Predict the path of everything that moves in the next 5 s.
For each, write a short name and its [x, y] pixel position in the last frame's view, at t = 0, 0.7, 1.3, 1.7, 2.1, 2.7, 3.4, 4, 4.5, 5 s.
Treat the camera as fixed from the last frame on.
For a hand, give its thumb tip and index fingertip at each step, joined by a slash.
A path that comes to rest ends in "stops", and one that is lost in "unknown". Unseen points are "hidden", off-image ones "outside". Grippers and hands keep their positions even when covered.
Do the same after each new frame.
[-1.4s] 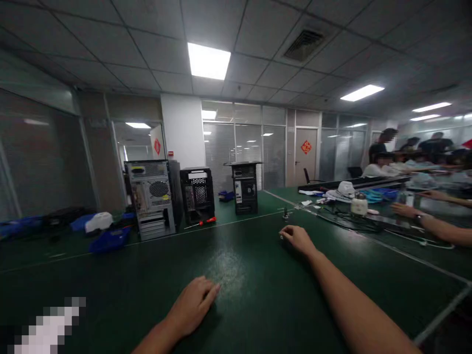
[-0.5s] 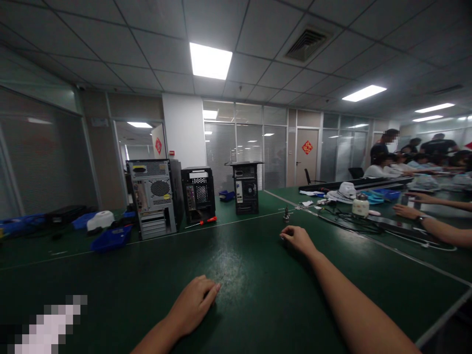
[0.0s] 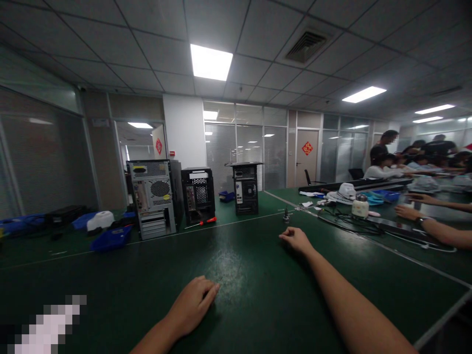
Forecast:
left hand: [221, 283]/[212, 305] [218, 288]/[208, 308] [215, 289]/[207, 307] [210, 282]/[208, 290] [212, 285]/[212, 292] [210, 288]/[212, 288] [213, 282]/[213, 297] stops
right hand: [281, 236]/[284, 238] [280, 237]/[284, 241] [282, 241]/[279, 236] [256, 251]/[249, 240] [215, 298]/[204, 288] [227, 281]/[222, 271] [238, 260]/[238, 265] [286, 231]/[282, 235] [287, 238]/[285, 236] [283, 238]/[284, 237]

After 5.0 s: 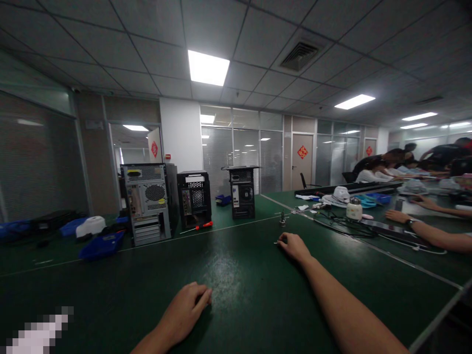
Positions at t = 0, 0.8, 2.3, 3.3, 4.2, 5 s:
right hand: [279, 242]/[280, 241] [282, 238]/[282, 240] [278, 239]/[281, 241] [212, 302]/[204, 294] [211, 303]/[208, 300] [275, 238]/[273, 239]

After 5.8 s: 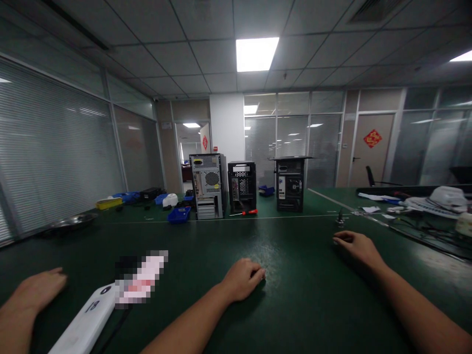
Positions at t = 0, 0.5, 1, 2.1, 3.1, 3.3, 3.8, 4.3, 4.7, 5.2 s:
small round metal part: [336, 242] [337, 243] [338, 243] [338, 244] [334, 242] [319, 240] [304, 247] [287, 255] [271, 262] [272, 262]
right hand: [336, 240]/[335, 238] [338, 241]/[338, 241] [340, 235]/[337, 234] [336, 238]/[336, 237] [331, 246]/[327, 237] [319, 245]/[312, 236] [270, 277]/[261, 267] [271, 279]/[261, 263] [275, 276]/[268, 261] [274, 264]/[272, 261]

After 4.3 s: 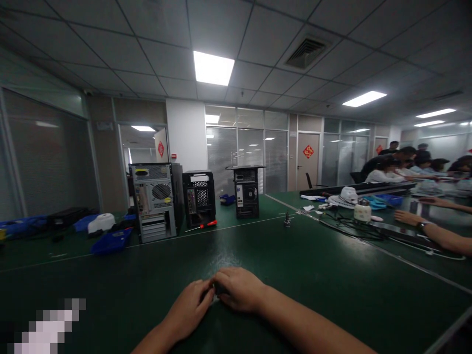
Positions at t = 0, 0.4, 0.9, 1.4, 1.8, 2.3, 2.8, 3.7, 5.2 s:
small round metal part: [238, 267] [221, 280] [223, 280] [266, 255] [289, 242] [286, 241] hidden hidden hidden
left hand: [216, 288]/[217, 296] [215, 291]/[216, 298] [217, 286]/[218, 301] [218, 287]/[218, 300] [217, 288]/[217, 302] [218, 288]/[216, 305] [217, 295]/[214, 308] [213, 294]/[209, 305] [214, 298]/[215, 296]
right hand: [222, 300]/[211, 285] [226, 295]/[218, 281] [225, 282]/[224, 278] [283, 235]/[281, 239] [291, 226]/[291, 223] [287, 238]/[286, 238] [288, 243]/[288, 244] [216, 305]/[207, 299] [216, 298]/[217, 293]

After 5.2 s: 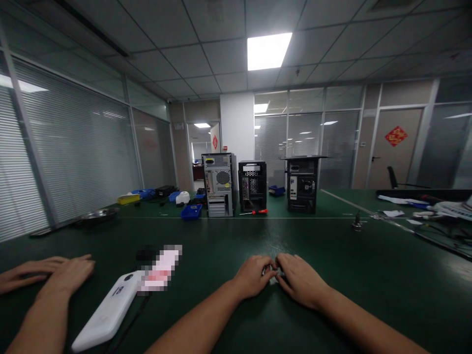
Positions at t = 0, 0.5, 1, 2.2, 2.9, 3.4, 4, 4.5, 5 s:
small round metal part: hidden hidden hidden hidden [349, 234] [353, 247] stops
right hand: [278, 275]/[278, 271] [275, 273]/[276, 275] [277, 272]/[277, 274] [305, 249]/[305, 252] [348, 234]/[344, 237] [361, 238]/[357, 233] [354, 245]/[350, 241] [352, 244]/[352, 243] [353, 239]/[349, 239]

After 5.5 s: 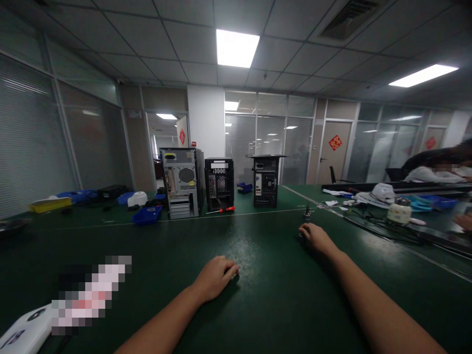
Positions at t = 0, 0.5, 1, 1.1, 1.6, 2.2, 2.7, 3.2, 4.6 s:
right hand: [300, 230]/[299, 232] [299, 232]/[304, 237] [300, 233]/[298, 233] [301, 232]/[299, 232] [299, 238]/[302, 240] [309, 236]/[310, 230] [315, 229]/[317, 231] stops

